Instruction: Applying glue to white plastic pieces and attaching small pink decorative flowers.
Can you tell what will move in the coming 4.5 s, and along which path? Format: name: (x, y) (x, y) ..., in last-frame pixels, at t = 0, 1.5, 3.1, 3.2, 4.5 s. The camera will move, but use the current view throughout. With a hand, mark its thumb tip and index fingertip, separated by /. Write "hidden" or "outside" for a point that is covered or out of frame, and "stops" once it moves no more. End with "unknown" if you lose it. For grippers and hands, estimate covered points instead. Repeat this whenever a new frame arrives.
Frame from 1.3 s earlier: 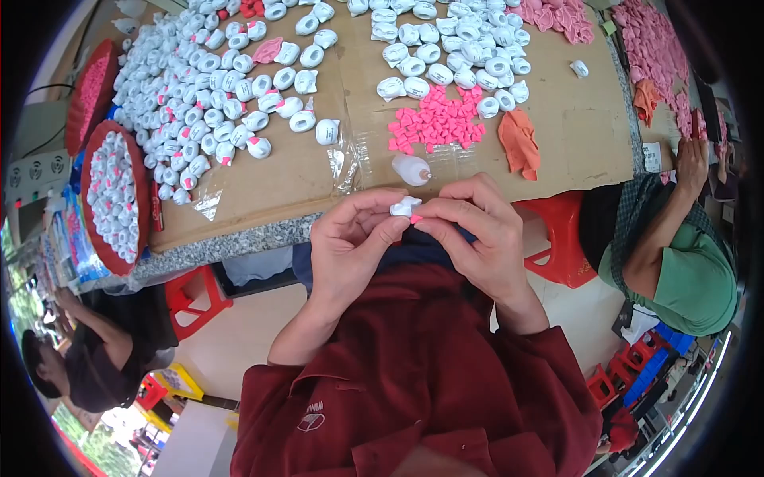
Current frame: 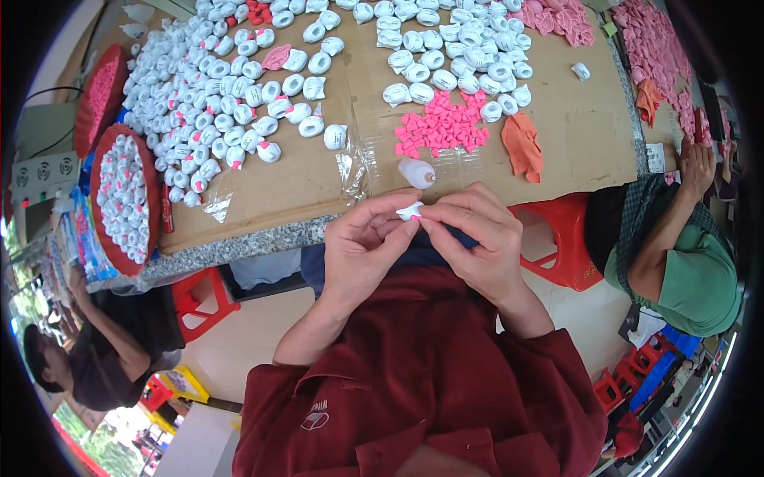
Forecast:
translucent glue bottle: (417, 173) (421, 174) (465, 210) (466, 209) (417, 175)
white plastic piece: (409, 211) hidden (305, 142) stops
white plastic piece: (335, 136) (305, 115) (368, 175) (367, 175) (372, 203)
small pink flower: (414, 218) hidden (314, 149) stops
left hand: (410, 227)/(411, 194) (313, 114)/(303, 93) (358, 186)/(362, 157) (357, 186)/(361, 157) (359, 216)/(360, 188)
right hand: (433, 223)/(429, 210) (412, 184)/(424, 155) (447, 220)/(453, 187) (448, 220)/(454, 186) (418, 195)/(428, 164)

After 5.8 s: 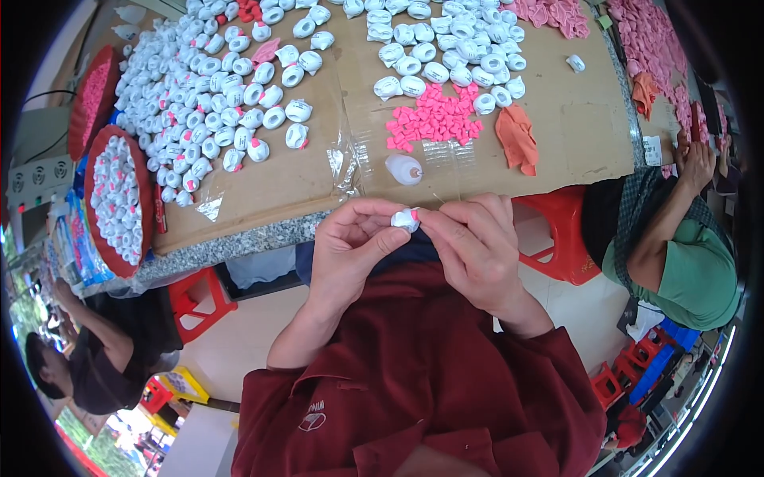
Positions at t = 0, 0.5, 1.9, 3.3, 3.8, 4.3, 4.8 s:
translucent glue bottle: (403, 168) (403, 168) (467, 207) (403, 168) stops
white plastic piece: (405, 221) (406, 227) (344, 84) stops
white plastic piece: (387, 87) (387, 87) (374, 179) (373, 204) (384, 210) (395, 211) (409, 215)
small pink flower: (415, 215) (417, 225) (355, 86) stops
left hand: (402, 237)/(398, 209) (403, 239)/(405, 218) (369, 194)/(367, 159) (368, 219)/(363, 189) (378, 226)/(376, 195) (392, 228)/(387, 197) (399, 226)/(405, 204)
right hand: (435, 224)/(433, 217) (425, 225)/(425, 215) (446, 222)/(454, 188) (472, 148)/(466, 128) (467, 167)/(469, 157) (459, 175)/(459, 166) (429, 223)/(432, 207)

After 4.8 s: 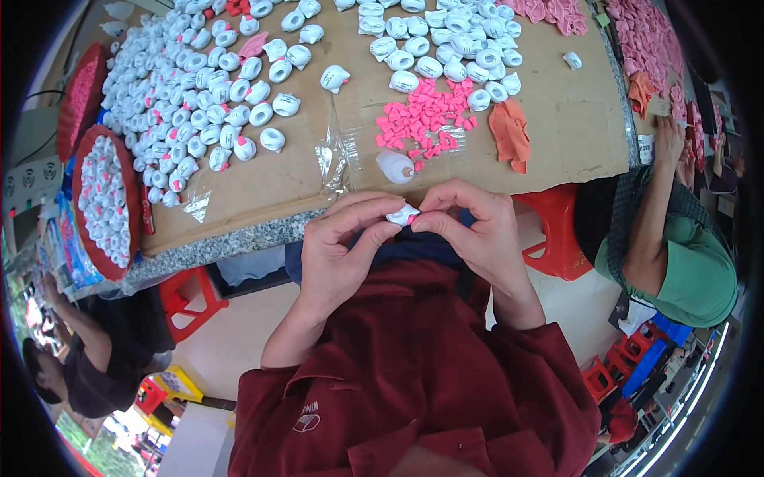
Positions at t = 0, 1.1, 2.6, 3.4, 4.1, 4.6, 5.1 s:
translucent glue bottle: (395, 166) (395, 166) (458, 198) (462, 183) (392, 167) stops
white plastic piece: (401, 215) hidden (294, 120) stops
white plastic piece: (403, 81) (403, 81) (355, 164) (350, 170) (369, 207) (387, 206) (396, 211)
small pink flower: (411, 219) hidden (299, 112) stops
small pink flower: hidden hidden (417, 166) (417, 166) (415, 168) (417, 198) (409, 210)
left hand: (391, 226)/(398, 203) (328, 124)/(328, 100) (344, 173)/(352, 139) (341, 185)/(345, 149) (361, 222)/(366, 187) (386, 225)/(379, 190) (396, 232)/(390, 202)
right hand: (422, 222)/(425, 206) (407, 191)/(428, 161) (438, 215)/(449, 177) (440, 201)/(455, 157) (435, 172)/(431, 159) (422, 206)/(424, 195) (416, 220)/(421, 208)

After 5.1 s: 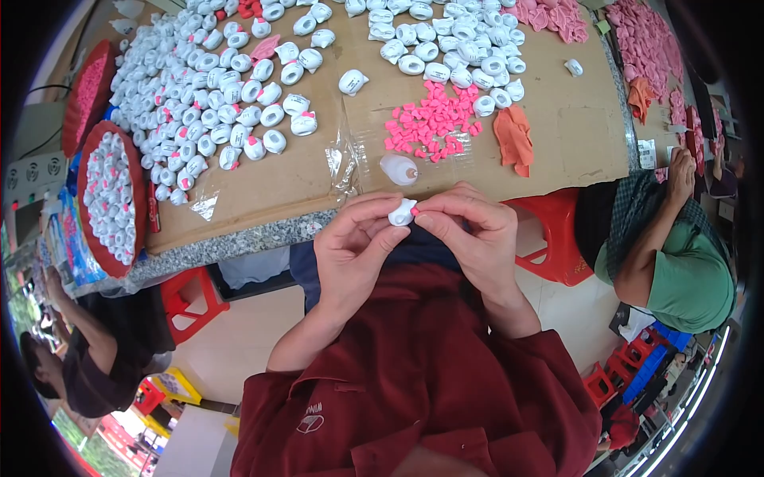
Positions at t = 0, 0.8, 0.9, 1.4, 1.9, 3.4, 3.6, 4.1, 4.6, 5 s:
translucent glue bottle: (399, 169) (399, 169) (399, 169) (426, 181) (463, 209) (398, 174) (398, 174) (398, 174) (398, 174) (417, 179)
white plastic piece: (402, 212) (338, 166) (335, 163) (317, 151) (294, 135) stops
white plastic piece: (310, 58) (310, 58) (310, 58) (306, 62) (349, 176) (370, 209) (379, 211) (401, 218) (343, 151) (298, 144)
small pink flower: (415, 211) hidden hidden hidden (306, 113) stops
small pink flower: hidden hidden hidden hidden hidden (418, 155) (434, 175) (411, 222) (350, 156) (329, 148)
left hand: (401, 233)/(396, 204) (343, 184)/(343, 160) (329, 159)/(326, 133) (314, 75)/(314, 43) (354, 196)/(336, 167) (366, 226)/(357, 199) (378, 228)/(367, 200) (395, 234)/(398, 210) (346, 171)/(347, 153) (322, 39)/(311, 21)
right hand: (421, 221)/(426, 209) (417, 213)/(431, 187) (413, 208)/(433, 170) (419, 199)/(431, 162) (443, 226)/(450, 185) (438, 161)/(434, 150) (442, 184)/(442, 176) (422, 223)/(427, 211) (414, 202)/(429, 179) (409, 192)/(423, 159)

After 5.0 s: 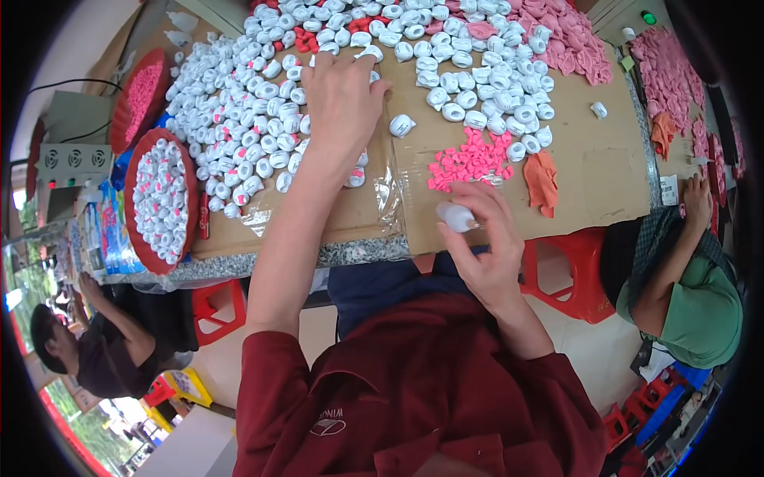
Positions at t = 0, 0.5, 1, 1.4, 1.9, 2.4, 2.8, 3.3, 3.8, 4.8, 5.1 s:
translucent glue bottle: (456, 216) (497, 245) (494, 244) (490, 228) (447, 207) stops
white plastic piece: (372, 78) (404, 209) (405, 209) (401, 216) (406, 236) (429, 237) (445, 249) (439, 240) (444, 245) (431, 240) (389, 202)
small pink flower: (382, 182) (359, 172) stops
small pink flower: hidden hidden hidden hidden hidden (472, 223) (453, 250) (446, 243) (451, 250) (441, 239) hidden
left hand: (378, 81)/(369, 64) (396, 218)/(401, 189) (398, 223)/(399, 193) (397, 229)/(396, 199) (399, 247)/(399, 220) (423, 250)/(425, 225) (435, 255)/(444, 234) (436, 252)/(440, 228) (431, 253)/(441, 236) (434, 249)/(435, 230) (387, 208)/(384, 194)
right hand: (448, 227)/(462, 198) (475, 259)/(489, 225) (472, 258)/(482, 229) (470, 243)/(482, 210) (479, 215)/(488, 192) (480, 227)/(481, 219) (463, 251)/(470, 232) (456, 249)/(459, 238) (463, 250)/(468, 240) (449, 245)/(452, 238) (454, 243)/(463, 233)

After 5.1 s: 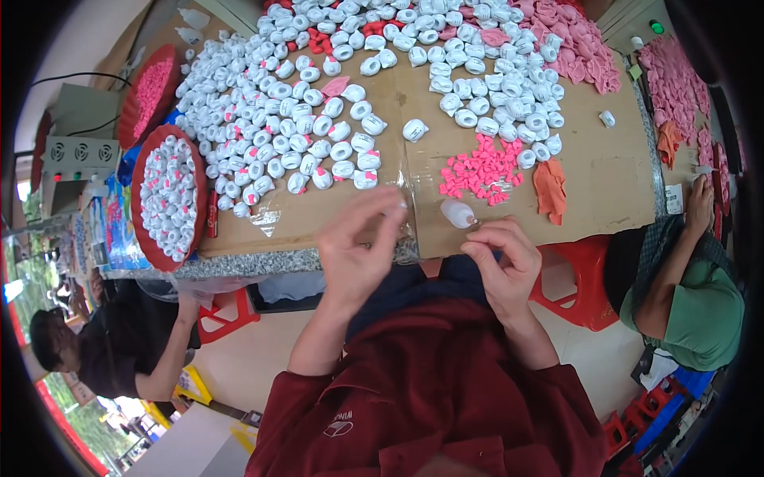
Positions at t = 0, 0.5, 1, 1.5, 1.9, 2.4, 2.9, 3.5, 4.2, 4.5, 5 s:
translucent glue bottle: (458, 213) (457, 216) (510, 247) (496, 249) (499, 248) (499, 248) (489, 228) (485, 257) (454, 210) (463, 209) (463, 209)
orange cloth: (550, 190) (550, 190) (550, 190) (550, 190) (550, 190) (550, 190) (550, 190) (550, 190) (550, 190) (551, 186) (502, 246)
white plastic piece: (353, 92) (359, 95) (396, 210) (414, 221) (413, 220) (416, 221) (413, 225) (411, 220) (412, 237) (442, 254) (476, 269)
left hand: (397, 212)/(395, 199) (346, 96)/(362, 77) (404, 224)/(400, 184) (415, 235)/(415, 200) (416, 234)/(416, 199) (419, 237)/(417, 201) (417, 241)/(416, 207) (411, 230)/(408, 207) (410, 249)/(406, 219) (436, 266)/(431, 240) (472, 279)/(475, 258)
right hand: (463, 248)/(473, 239) (458, 232)/(470, 202) (486, 262)/(502, 222) (482, 261)/(488, 229) (482, 261)/(487, 231) (485, 259)/(490, 229) (476, 245)/(490, 206) (472, 271)/(481, 237) (448, 225)/(461, 199) (540, 199)/(558, 179) (490, 256)/(505, 236)

